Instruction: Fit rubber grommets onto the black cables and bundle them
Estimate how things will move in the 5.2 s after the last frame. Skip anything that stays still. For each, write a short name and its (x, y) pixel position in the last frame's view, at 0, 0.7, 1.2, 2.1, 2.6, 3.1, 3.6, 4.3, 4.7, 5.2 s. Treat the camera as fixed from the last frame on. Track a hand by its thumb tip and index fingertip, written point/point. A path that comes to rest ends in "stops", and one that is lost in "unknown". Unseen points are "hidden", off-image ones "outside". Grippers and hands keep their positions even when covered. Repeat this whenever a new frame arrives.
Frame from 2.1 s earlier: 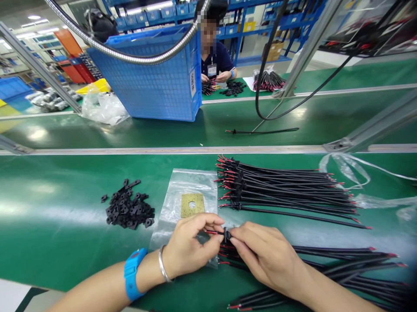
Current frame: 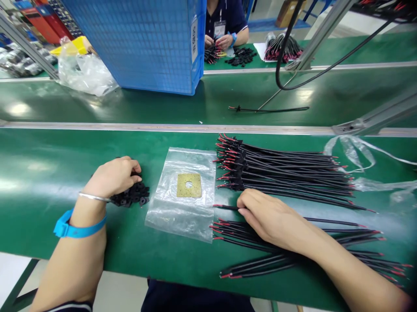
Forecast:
black cable with red wire tips: (290, 217) (294, 215) (296, 216) (300, 222) (288, 232) (287, 233) (288, 234) (285, 228) (284, 228) (285, 223)
black rubber grommet: (136, 175) (193, 188) (199, 186) (209, 200) (218, 217) (220, 219) (221, 220) (221, 216) (220, 215) (224, 211)
left hand: (139, 176)/(139, 175) (196, 195)/(198, 182) (200, 191)/(199, 191) (216, 210)/(202, 198) (224, 231)/(217, 214) (228, 230)/(221, 219) (229, 234)/(225, 216) (213, 217)/(222, 212) (210, 215)/(218, 212) (211, 211)/(215, 208)
right hand: (243, 208)/(243, 213) (244, 205)/(237, 204) (242, 205)/(235, 205) (246, 212)/(234, 209) (231, 220)/(226, 221) unknown

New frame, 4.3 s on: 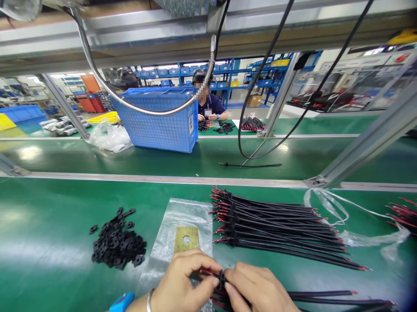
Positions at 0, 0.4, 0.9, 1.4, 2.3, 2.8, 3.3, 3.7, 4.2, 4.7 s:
black cable with red wire tips: (287, 294) (284, 292) (282, 284) (292, 259) hidden hidden hidden hidden hidden hidden
black rubber grommet: (222, 280) (220, 277) (223, 270) (243, 239) hidden hidden hidden hidden hidden hidden
small bunch of black cables: hidden hidden hidden hidden hidden (303, 308) (301, 306) (297, 299) (293, 294) (289, 292)
black rubber grommet: hidden hidden hidden hidden hidden (135, 227) (144, 222) (191, 241) (195, 238) (205, 255)
left hand: (213, 281)/(221, 273) (210, 278)/(217, 272) (210, 271)/(214, 267) (195, 245)/(197, 247) (141, 227)/(144, 220) (144, 229)/(143, 230) (151, 224)/(149, 226) (193, 245)/(195, 235) (192, 242)/(194, 242) (204, 250)/(199, 255)
right hand: (232, 283)/(228, 288) (231, 281)/(225, 281) (238, 274)/(228, 271) (256, 242)/(247, 236) (253, 245)/(246, 236) (251, 285)/(247, 285) (249, 282)/(249, 284) (245, 278)/(247, 281) (240, 264)/(243, 271) (238, 270)/(234, 273)

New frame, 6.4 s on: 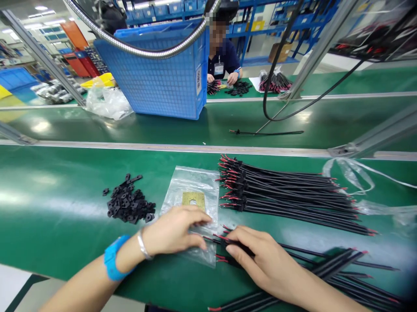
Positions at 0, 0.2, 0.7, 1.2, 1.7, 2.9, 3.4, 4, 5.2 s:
black rubber grommet: hidden hidden (152, 197) (190, 204) (203, 205) (217, 234) (225, 239) (225, 241) (229, 237)
left hand: (207, 246)/(210, 225) (156, 209)/(162, 201) (154, 201)/(158, 199) (188, 202)/(188, 199) (202, 208)/(202, 209) (222, 246)/(219, 231) (230, 251)/(227, 237) (232, 249)/(232, 239) (226, 238)/(224, 235)
right hand: (231, 244)/(230, 252) (233, 241)/(226, 241) (234, 236)/(234, 240) (232, 236)/(229, 236) (233, 235)/(233, 238) (236, 243)/(230, 244) (237, 243)/(236, 247) (234, 244)/(233, 254) (235, 242)/(245, 255)

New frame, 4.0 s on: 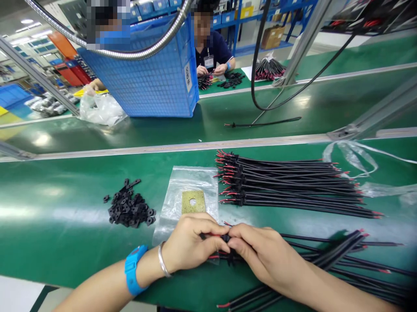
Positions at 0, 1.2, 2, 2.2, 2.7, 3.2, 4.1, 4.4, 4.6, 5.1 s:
small bunch of black cables: (296, 255) (296, 253) (340, 245) (389, 228) outside outside (315, 208) (307, 208) (310, 209) (312, 208)
black rubber grommet: (225, 238) (230, 234) (273, 200) hidden hidden (353, 178) hidden hidden hidden hidden
left hand: (232, 246)/(232, 236) (226, 236)/(224, 232) (229, 272)/(233, 225) outside outside outside/(270, 296) outside/(258, 285) (232, 216)/(239, 206) (235, 202)/(238, 202) (229, 204)/(230, 197)
right hand: (234, 241)/(234, 250) (235, 238)/(247, 250) (277, 226)/(273, 228) (405, 207)/(403, 214) unknown

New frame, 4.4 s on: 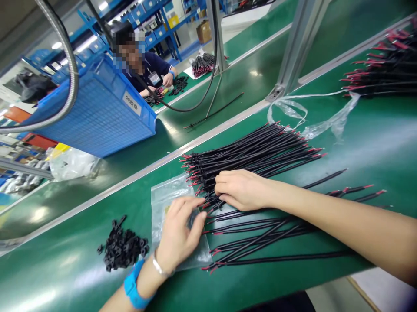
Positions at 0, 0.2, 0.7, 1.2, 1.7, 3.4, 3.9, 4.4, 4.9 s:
small bunch of black cables: (264, 178) (266, 177) (267, 176) (259, 173) (255, 166) hidden hidden hidden hidden
black rubber grommet: hidden hidden hidden hidden hidden hidden hidden (124, 230) (163, 214)
left hand: (204, 216)/(208, 204) (208, 200)/(211, 198) (202, 205)/(202, 197) (197, 230)/(202, 222) (192, 231)/(197, 224) (203, 237)/(207, 235) (125, 227)/(129, 223) (126, 226)/(126, 231) (167, 218)/(166, 207)
right hand: (222, 196)/(221, 196) (219, 193)/(218, 194) (222, 197)/(219, 194) (223, 197)/(222, 198) (225, 185)/(227, 188) (224, 233)/(227, 225) (226, 236)/(228, 232) (222, 230)/(225, 230) (214, 211)/(216, 216)

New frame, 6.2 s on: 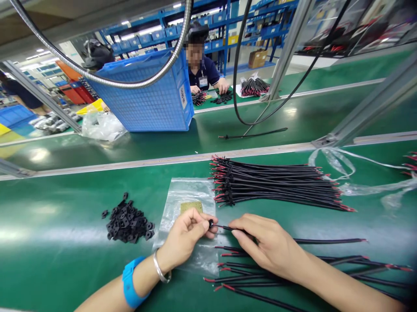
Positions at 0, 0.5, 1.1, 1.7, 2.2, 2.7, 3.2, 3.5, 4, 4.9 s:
black cable with red wire tips: (290, 240) (291, 246) (286, 257) (284, 255) (285, 251) (281, 252) (284, 223) (282, 215) (284, 222) (284, 222)
black rubber grommet: (211, 224) (216, 233) (217, 241) (222, 247) (224, 234) (221, 237) (231, 219) (230, 215) (229, 225) (229, 225)
black cable with red wire tips: hidden hidden hidden hidden hidden hidden hidden hidden (292, 259) (298, 239)
black rubber grommet: hidden hidden hidden hidden hidden hidden hidden hidden (140, 209) (200, 212)
left hand: (211, 221)/(205, 228) (222, 244)/(210, 229) (228, 254)/(219, 242) (232, 259)/(225, 246) (224, 245)/(219, 219) (218, 241)/(219, 228) (199, 220)/(201, 213) (144, 207)/(144, 198) (141, 210)/(138, 214) (192, 216)/(205, 209)
right hand: (237, 232)/(228, 230) (237, 239)/(227, 238) (236, 248)/(229, 252) (234, 245)/(231, 254) (235, 235)/(230, 240) (233, 238)/(229, 244) (241, 221)/(235, 220) (243, 219)/(234, 213) (241, 245)/(245, 253) (252, 229)/(241, 228)

